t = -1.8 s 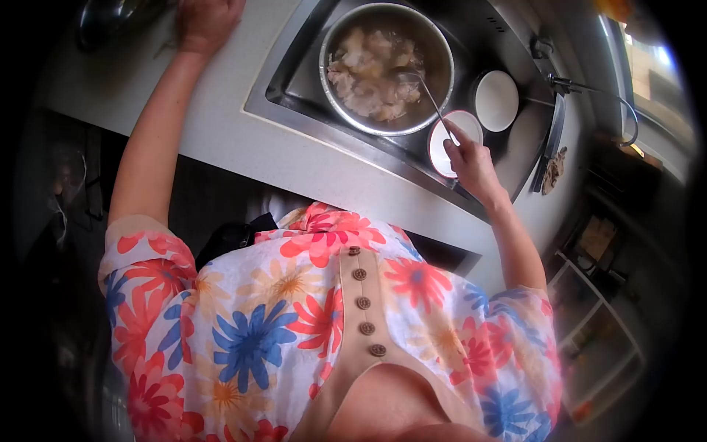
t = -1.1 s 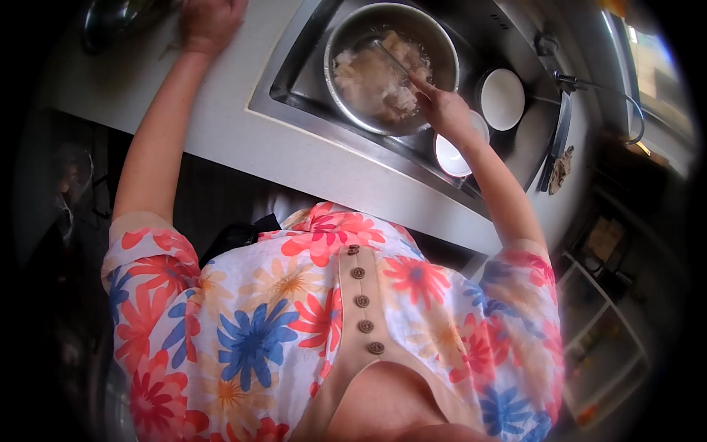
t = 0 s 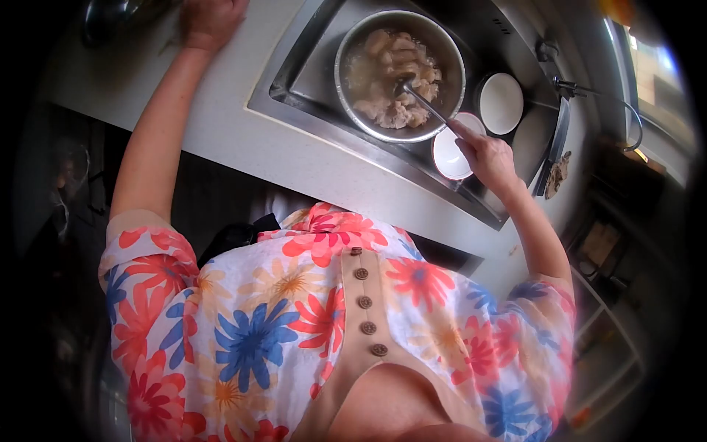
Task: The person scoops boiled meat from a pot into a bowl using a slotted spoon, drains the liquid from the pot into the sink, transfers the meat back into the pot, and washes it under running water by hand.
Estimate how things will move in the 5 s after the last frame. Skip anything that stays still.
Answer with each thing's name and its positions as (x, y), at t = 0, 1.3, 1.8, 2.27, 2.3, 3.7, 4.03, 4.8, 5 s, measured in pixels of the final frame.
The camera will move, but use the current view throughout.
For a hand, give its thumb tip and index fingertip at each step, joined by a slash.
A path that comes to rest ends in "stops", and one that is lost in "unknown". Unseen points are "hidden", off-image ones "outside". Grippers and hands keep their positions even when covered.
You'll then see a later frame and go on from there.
metal slotted spoon: (429, 107) (425, 101) (444, 102) (434, 124) (430, 120) (448, 124) (429, 92) (428, 98) (448, 65)
boiled meat pieces: (393, 80) (390, 77) (391, 77) (386, 76) (387, 76) (390, 71) stops
right hand: (461, 143)/(452, 123) (439, 129)/(437, 114) (450, 113)/(443, 103) (450, 158)/(445, 143) (445, 157)/(441, 142) (463, 153)/(456, 132) (443, 117)/(440, 102) (437, 116)/(435, 101) (456, 92)/(455, 78)

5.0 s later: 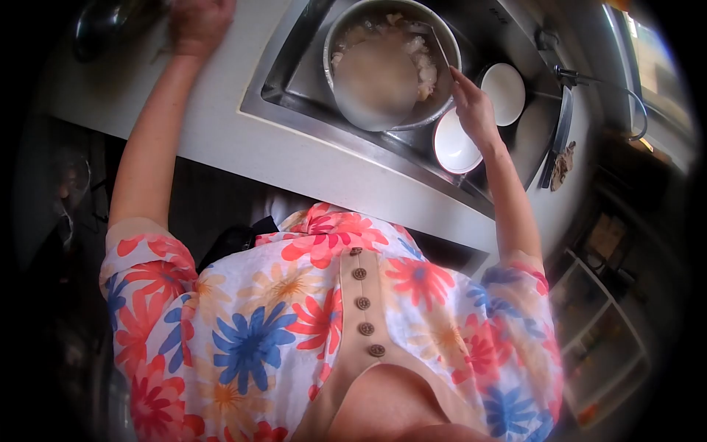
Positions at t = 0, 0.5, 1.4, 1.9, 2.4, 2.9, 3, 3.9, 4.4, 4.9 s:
metal slotted spoon: (444, 56) (449, 76) (440, 73) (441, 63) (413, 114) (413, 115) (418, 115) (454, 99) (446, 104) (428, 119)
boiled meat pieces: (383, 63) (384, 69) (368, 64) (369, 66) (364, 70) (363, 68) (362, 68) (373, 61) (379, 58) (378, 66)
right hand: (454, 84)/(452, 69) (459, 95)/(452, 83) (446, 92)/(438, 79) (450, 85)/(446, 71) (428, 124)/(419, 123) (436, 126)/(419, 124) (440, 126)/(423, 125) (475, 112)/(455, 107) (463, 117)/(446, 112) (448, 135)/(432, 132)

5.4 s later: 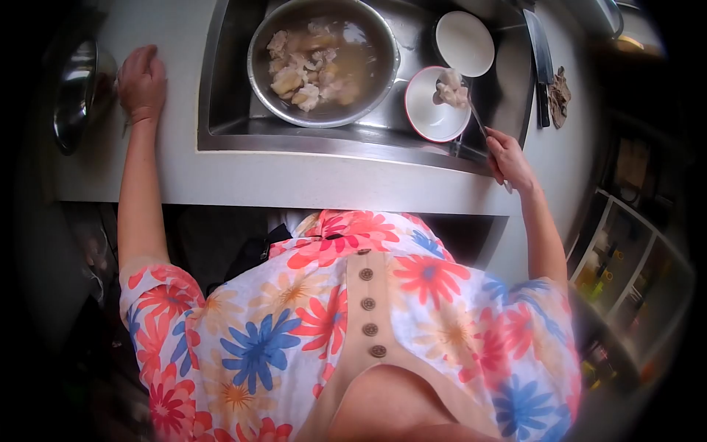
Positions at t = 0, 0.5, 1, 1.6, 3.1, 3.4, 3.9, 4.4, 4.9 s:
metal slotted spoon: (477, 117) (489, 101) (357, 56) (356, 74) (366, 93) (360, 105) (370, 92) (486, 108) (493, 100)
right hand: (489, 138)/(480, 129) (500, 129)/(497, 117) (365, 72)/(360, 69) (374, 79)/(363, 85) (393, 108)/(381, 107) (381, 112)/(370, 114) (397, 99)/(380, 102) (506, 127)/(491, 123) (507, 132)/(506, 119)

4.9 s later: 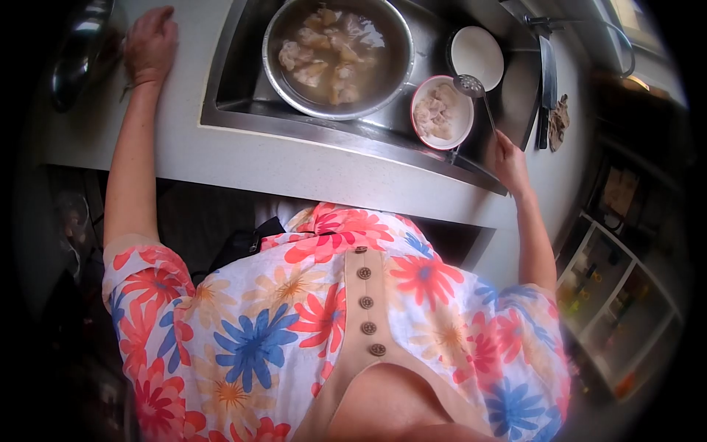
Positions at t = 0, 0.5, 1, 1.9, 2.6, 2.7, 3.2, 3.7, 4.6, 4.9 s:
metal slotted spoon: (487, 110) (383, 33) (374, 97) (372, 86) (386, 78) (387, 78) (488, 123) (493, 116) (394, 88) (372, 96)
boiled meat pieces: (328, 54) (328, 54) (323, 62) (320, 59) (320, 53) (319, 53) (319, 58) (319, 58) (318, 64) (313, 66)
right hand: (497, 142)/(497, 130) (396, 55)/(395, 45) (393, 104)/(384, 103) (399, 93)/(381, 96) (411, 92)/(394, 90) (412, 90)/(396, 90) (506, 147)/(495, 141) (505, 149)/(500, 140) (415, 103)/(413, 109) (399, 105)/(390, 109)

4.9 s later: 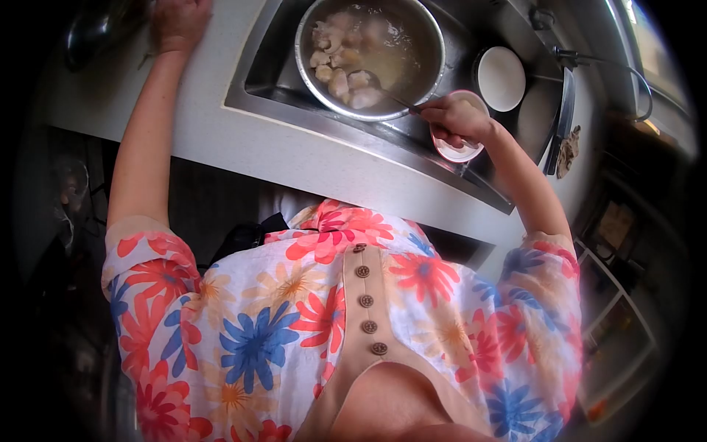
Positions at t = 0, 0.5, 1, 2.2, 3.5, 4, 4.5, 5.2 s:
metal slotted spoon: (401, 102) (411, 108) (417, 97) (410, 52) (408, 95) (504, 153) (503, 135) (413, 52)
boiled meat pieces: (348, 62) (351, 62) (353, 57) (341, 53) (367, 64) (473, 124) (461, 132) (461, 132)
right hand: (428, 115)/(416, 117) (439, 113)/(422, 118) (445, 111)/(428, 113) (416, 68)/(416, 67) (432, 111)/(413, 109) (517, 175)/(504, 170) (508, 167)/(509, 155) (428, 77)/(423, 71)

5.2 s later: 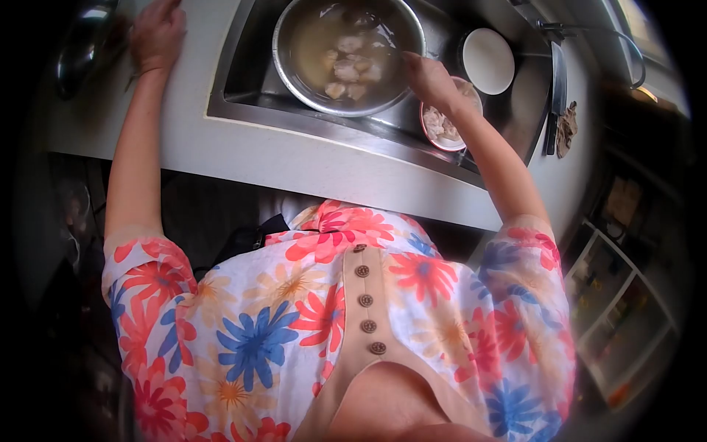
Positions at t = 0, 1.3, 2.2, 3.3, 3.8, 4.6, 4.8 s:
metal slotted spoon: (390, 42) (407, 83) (507, 104) (406, 68) (361, 36) (387, 93) (386, 94)
right hand: (407, 65)/(403, 60) (431, 96)/(418, 99) (518, 140)/(516, 125) (430, 96)/(432, 98) (380, 58)/(380, 55) (408, 102)/(399, 106) (409, 97)/(396, 107)

